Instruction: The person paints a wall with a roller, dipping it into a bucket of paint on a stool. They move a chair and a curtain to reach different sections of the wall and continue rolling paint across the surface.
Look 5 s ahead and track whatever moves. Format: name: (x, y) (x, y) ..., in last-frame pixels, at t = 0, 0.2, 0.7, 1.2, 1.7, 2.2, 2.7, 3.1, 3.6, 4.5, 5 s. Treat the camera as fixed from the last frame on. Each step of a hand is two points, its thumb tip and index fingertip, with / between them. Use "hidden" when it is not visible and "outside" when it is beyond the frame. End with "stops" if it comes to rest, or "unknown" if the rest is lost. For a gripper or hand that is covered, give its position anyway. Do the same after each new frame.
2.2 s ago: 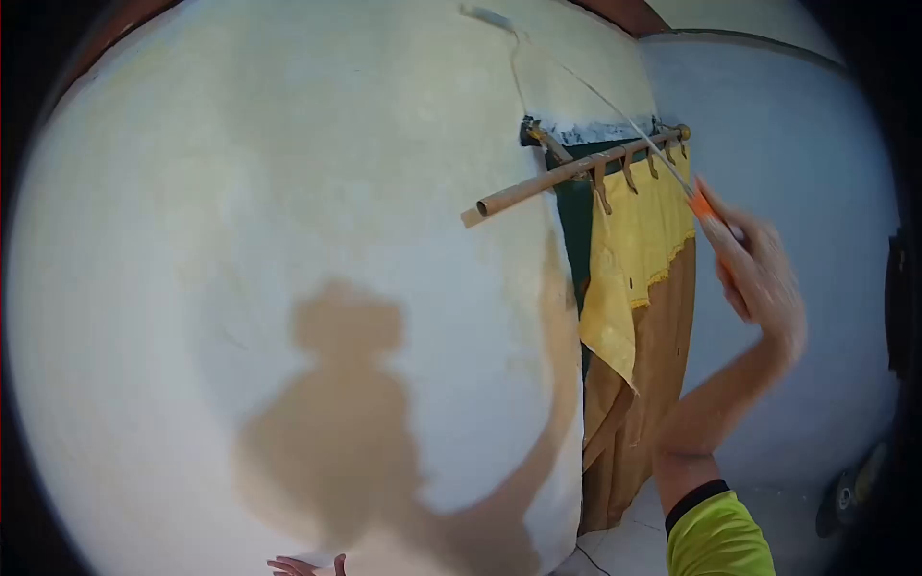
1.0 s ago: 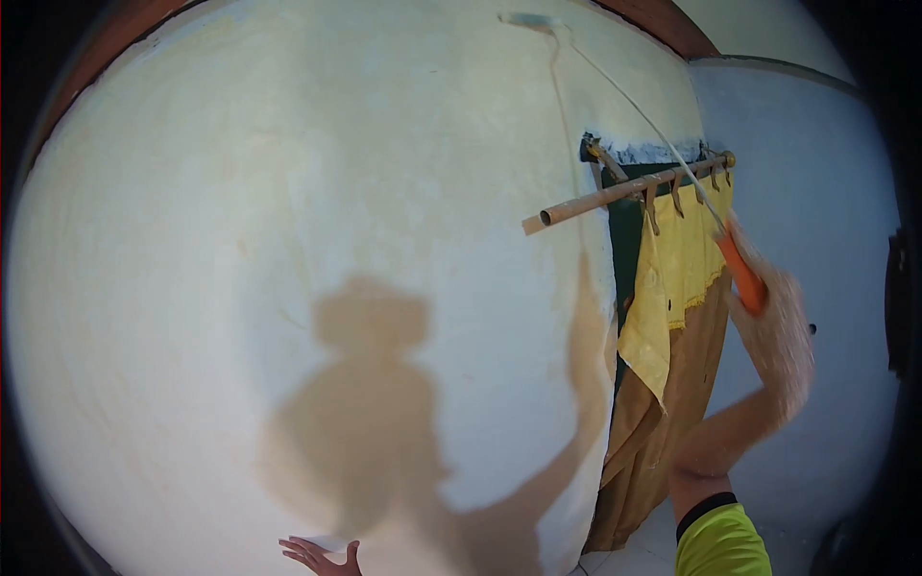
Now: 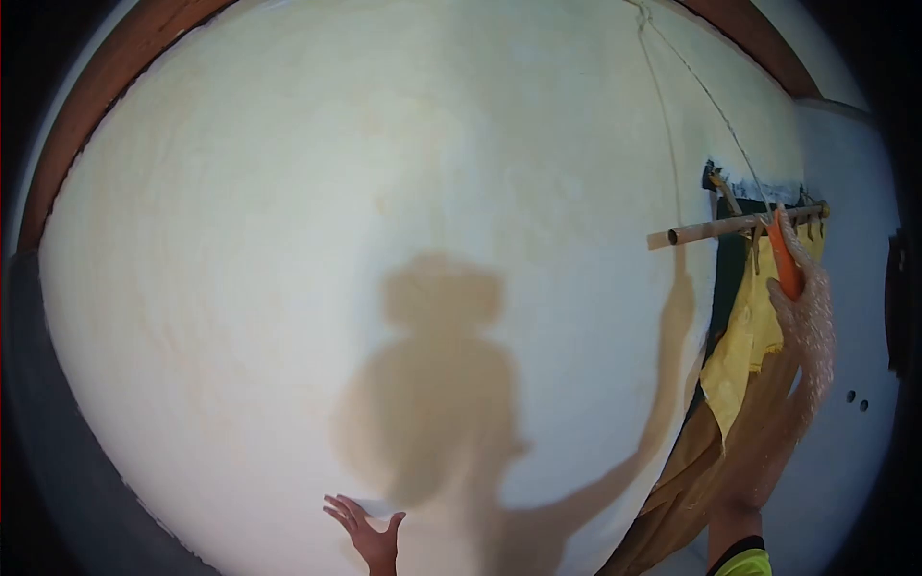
long paint roller with orange handle: (728, 127) (695, 172) (534, 178) (465, 172) (434, 117) (466, 361) (499, 498) outside outside hidden hidden
left hand: (402, 517)/(335, 497) (403, 516)/(335, 497) (395, 515)/(335, 497) (397, 525)/(337, 498) (402, 533)/(338, 498) (393, 539)/(339, 499) (387, 545)/(349, 508) outside outside unknown
right hand: (773, 311)/(785, 249) (729, 327)/(745, 267) (569, 352)/(581, 289) (499, 372)/(510, 310) (465, 304)/(472, 233) (518, 525)/(527, 502) outside/(560, 565) outside outside unknown

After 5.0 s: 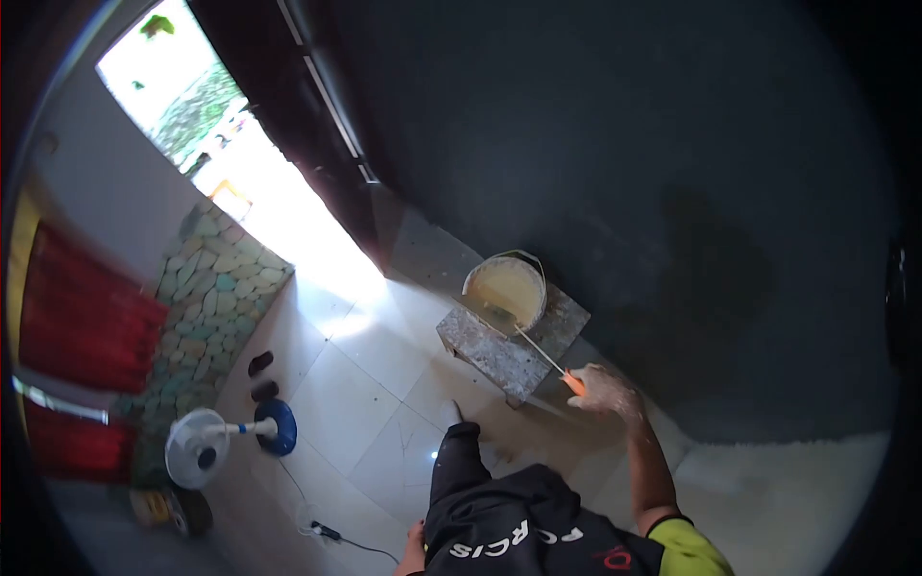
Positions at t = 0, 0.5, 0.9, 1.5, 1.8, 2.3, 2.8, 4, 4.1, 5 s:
long paint roller with orange handle: (542, 353) (490, 313) (487, 296) (458, 284) (466, 292) (476, 294) (464, 296) (434, 328) (436, 337) (437, 325)
left hand: (418, 512)/(422, 516) (332, 355)/(333, 354) (348, 351)/(349, 351) (334, 279)/(337, 279) (361, 261)/(366, 262) (380, 296)/(385, 298) (347, 318)/(350, 318) (333, 317)/(337, 319) (332, 323)/(336, 324) (349, 338)/(355, 336)
right hand: (568, 399)/(570, 380) (496, 365)/(510, 366) (482, 352)/(488, 346) (451, 344)/(467, 318) (458, 342)/(469, 332) (471, 340)/(475, 333) (454, 348)/(463, 338) (394, 385)/(414, 369) (393, 396)/(414, 379) (449, 372)/(464, 359)

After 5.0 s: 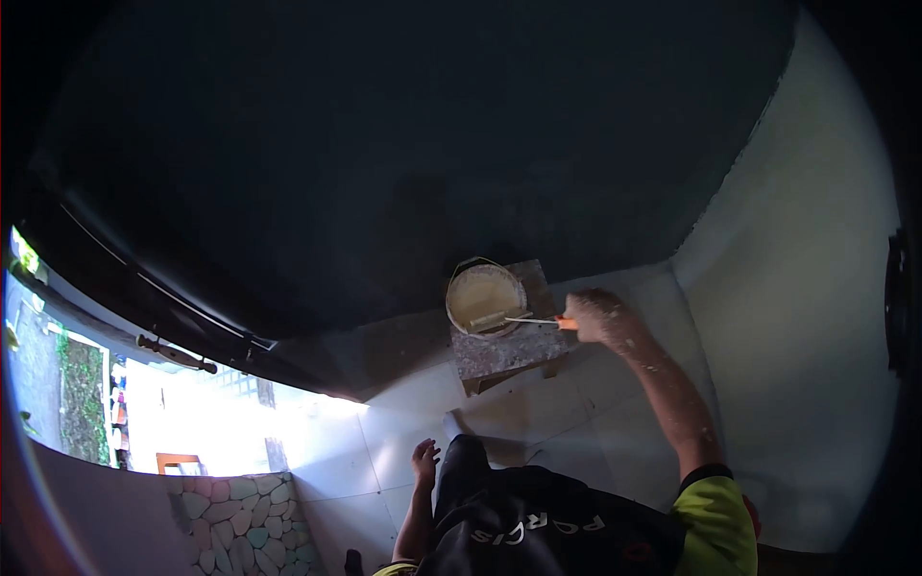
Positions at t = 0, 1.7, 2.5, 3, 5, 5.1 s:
long paint roller with orange handle: (532, 320) (484, 319) (703, 447) (784, 494) (809, 523) (807, 524)
green plastic chair with red cat-face seat: (718, 539) (718, 539) (718, 539) (718, 539) (738, 536) (747, 537)
left hand: (428, 446)/(428, 440) (401, 395)/(405, 392) unknown
right hand: (577, 331)/(573, 314) (502, 401)/(509, 374) unknown

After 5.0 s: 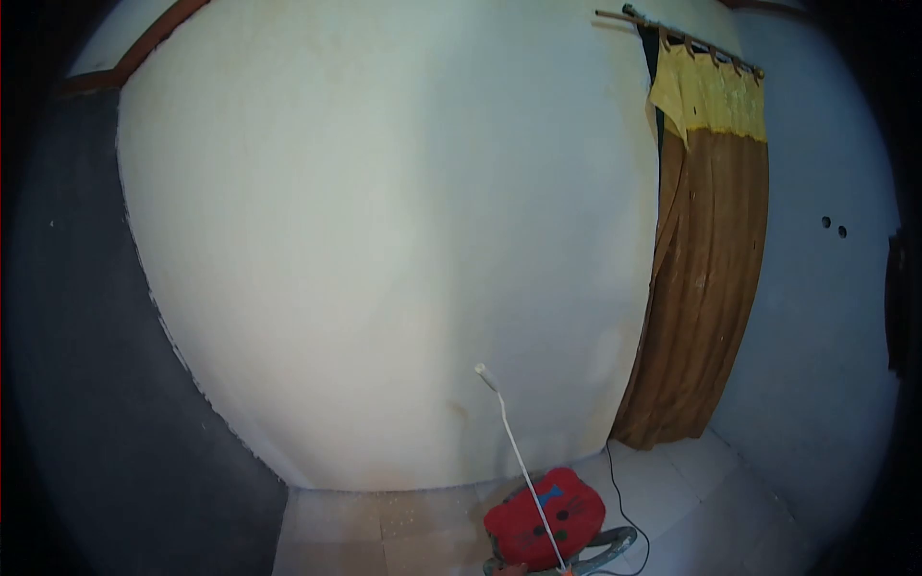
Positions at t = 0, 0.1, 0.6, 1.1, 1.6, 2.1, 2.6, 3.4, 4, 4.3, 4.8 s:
long paint roller with orange handle: (526, 475) (525, 482) (544, 447) (511, 391) (515, 382) (531, 279) (553, 232) (567, 44) outside outside outside
green plastic chair with red cat-face seat: (547, 528) (542, 532) (531, 521) (505, 505) (486, 467) (486, 467) (486, 467) hidden hidden hidden hidden
left hand: (524, 575)/(521, 571) outside/(523, 575) outside/(498, 565) outside (442, 496)/(443, 501) (364, 337)/(354, 319) (375, 276)/(361, 246) (449, 141)/(420, 109) (447, 134)/(418, 109) (446, 136)/(420, 108) (442, 140)/(416, 117)
right hand: outside/(573, 574) outside/(574, 574) outside/(575, 553) (480, 503)/(503, 486) (463, 491)/(489, 485) (469, 420)/(493, 411) (513, 355)/(532, 337) (595, 104)/(595, 87) outside (525, 23)/(527, 18) (517, 28)/(519, 20)

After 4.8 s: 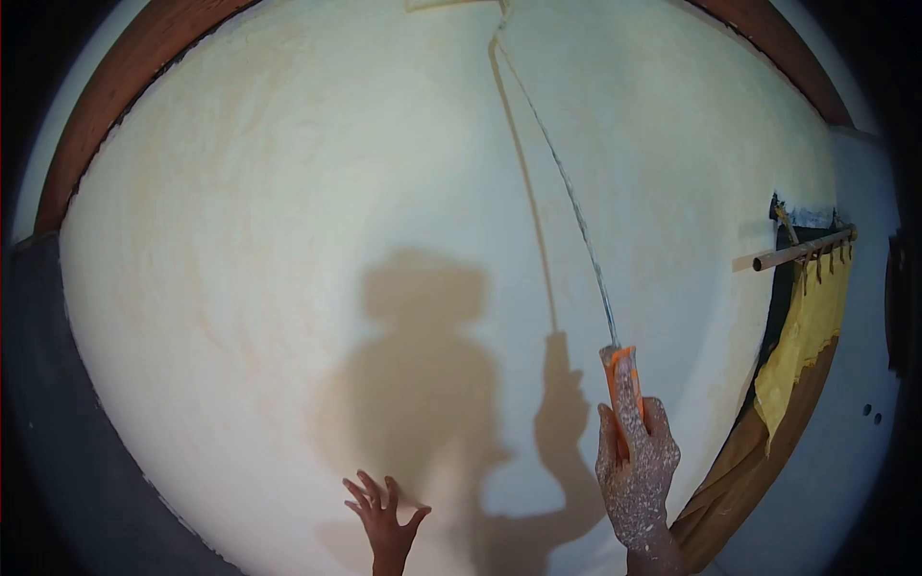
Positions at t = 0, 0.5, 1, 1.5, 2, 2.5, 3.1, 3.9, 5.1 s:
long paint roller with orange handle: (572, 199) (511, 205) (465, 188) (417, 221) (408, 247) (368, 216) (328, 233) (306, 272) (281, 276)
left hand: (429, 512)/(386, 477) (396, 503)/(318, 475) stops
right hand: (605, 409)/(618, 380) (564, 432)/(559, 373) (501, 402)/(517, 331) (461, 392)/(453, 432) (439, 422)/(440, 456) (389, 372)/(400, 417) (344, 378)/(363, 426) (312, 397)/(307, 416) (294, 421)/(308, 441)

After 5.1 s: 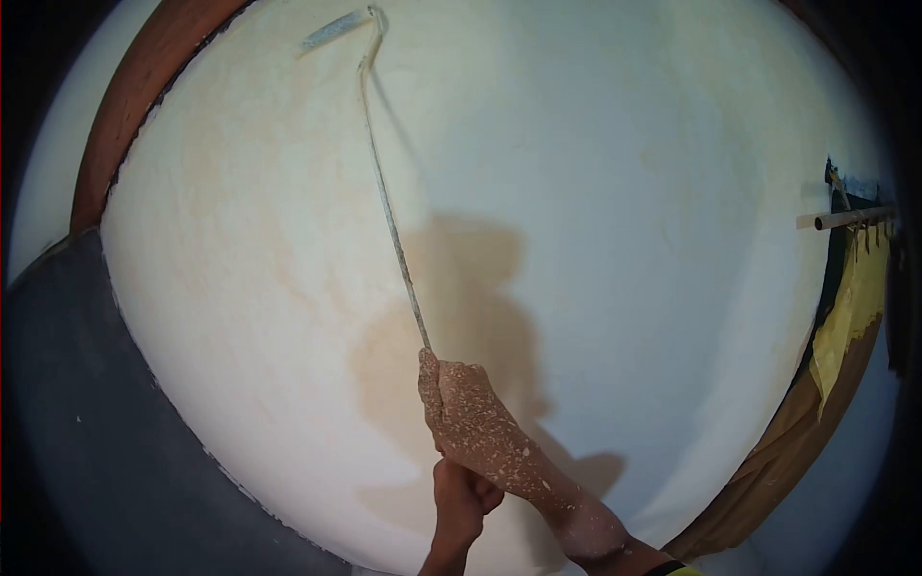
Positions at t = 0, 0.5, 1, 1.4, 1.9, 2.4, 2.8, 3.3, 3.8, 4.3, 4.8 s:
long paint roller with orange handle: (389, 216) (360, 183) (469, 86) (521, 160) (538, 171) (572, 206) (607, 146) (591, 149) (588, 107) (578, 117) (684, 160)
left hand: (445, 433)/(474, 465) (405, 388)/(448, 428) (507, 290)/(539, 348) (561, 383)/(586, 407) (577, 395)/(602, 424) (592, 433)/(603, 455) (618, 375)/(631, 407) (617, 374)/(636, 398) (616, 328)/(641, 363) (610, 338)/(632, 362) (584, 442)/(580, 405)
right hand: (412, 364)/(422, 386) (381, 305)/(394, 334) (477, 202)/(492, 230) (548, 287)/(555, 333) (564, 299)/(569, 353) (592, 346)/(584, 396) (619, 262)/(616, 325) (608, 279)/(610, 322) (601, 221)/(606, 277) (578, 247)/(586, 259) (685, 345)/(710, 284)

